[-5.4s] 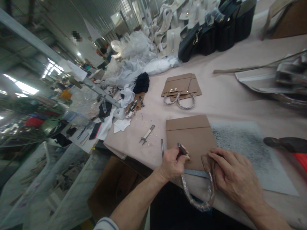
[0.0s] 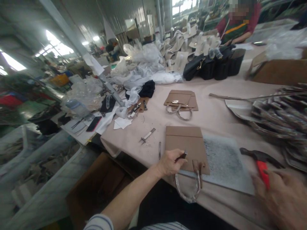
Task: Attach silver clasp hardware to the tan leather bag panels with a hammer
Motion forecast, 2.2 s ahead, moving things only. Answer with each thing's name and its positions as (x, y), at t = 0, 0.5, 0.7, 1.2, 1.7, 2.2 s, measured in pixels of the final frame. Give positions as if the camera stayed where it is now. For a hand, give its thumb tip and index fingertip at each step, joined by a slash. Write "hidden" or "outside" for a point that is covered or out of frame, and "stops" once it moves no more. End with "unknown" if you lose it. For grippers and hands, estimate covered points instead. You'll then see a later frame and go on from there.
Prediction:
flat steel slot punch: (183, 155) (181, 154) (180, 154) (177, 154) (180, 155) (182, 155)

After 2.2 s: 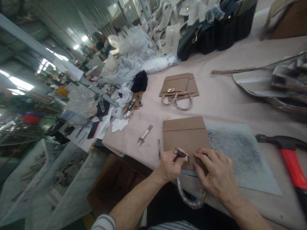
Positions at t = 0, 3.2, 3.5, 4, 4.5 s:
flat steel slot punch: (181, 154) (185, 156) (162, 138) (152, 141) hidden
thin round steel punch: (159, 149) (159, 149) (159, 149) (159, 149) (160, 142)
left hand: (185, 156)/(188, 156) (191, 160)/(191, 156) (170, 139)/(174, 140) (152, 146)/(152, 144) (160, 148)/(159, 147)

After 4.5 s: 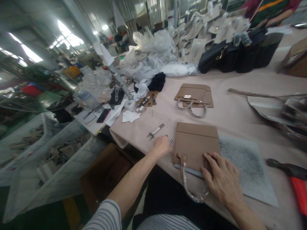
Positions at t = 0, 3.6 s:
thin round steel punch: (170, 142) (197, 157)
left hand: (169, 147)/(167, 146) (202, 163)/(202, 163)
right hand: (205, 165)/(205, 155) (228, 176)/(232, 165)

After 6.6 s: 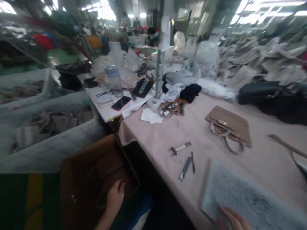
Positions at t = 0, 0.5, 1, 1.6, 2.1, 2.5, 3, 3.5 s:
tan leather bag panel with silver clasp: (228, 124) (228, 124) (234, 125) (235, 192) (237, 196) stops
caliper-like two-prong steel punch: (180, 148) (180, 148) (180, 148) (180, 148) (180, 148) (180, 148) (186, 147) (197, 146)
left hand: (123, 182)/(126, 181) (207, 150)/(211, 147) (238, 135)/(236, 135) outside outside (188, 156)/(183, 153) (181, 152)/(178, 148) (205, 156)/(196, 154)

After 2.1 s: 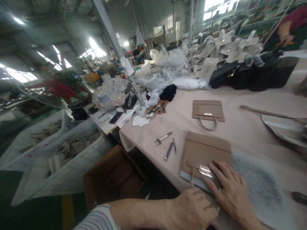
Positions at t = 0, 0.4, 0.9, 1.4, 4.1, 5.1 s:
tan leather bag panel with silver clasp: (207, 160) (207, 159) (207, 159) (207, 159) (216, 170) (219, 170)
caliper-like two-prong steel punch: (164, 138) (164, 138) (167, 136) (168, 130) (181, 153) (189, 153)
left hand: (213, 218)/(207, 210) (166, 141)/(164, 140) (164, 141)/(162, 138) (174, 136)/(170, 137) (187, 159)/(186, 160) (193, 164)/(195, 161)
right hand: (208, 176)/(209, 164) (208, 176)/(209, 163) (207, 176)/(208, 163) (207, 175)/(209, 164) (196, 185)/(195, 188) (196, 178)/(198, 174)

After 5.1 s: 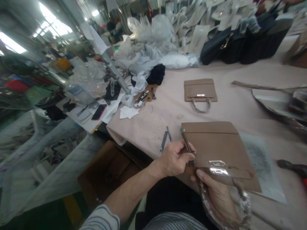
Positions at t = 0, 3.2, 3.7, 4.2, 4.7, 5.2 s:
red-handled claw hammer: (298, 171) hidden outside outside stops
tan leather bag panel with silver clasp: (218, 155) (211, 146) (211, 146) (211, 146) (211, 146) (213, 150)
caliper-like two-prong steel punch: (188, 144) (195, 144) (197, 147) (195, 148) (180, 137) (188, 139)
left hand: (193, 156)/(195, 152) (194, 154)/(195, 152) (194, 154)/(197, 152) (194, 155)/(197, 152) (188, 143)/(187, 143) (195, 147)/(196, 147)

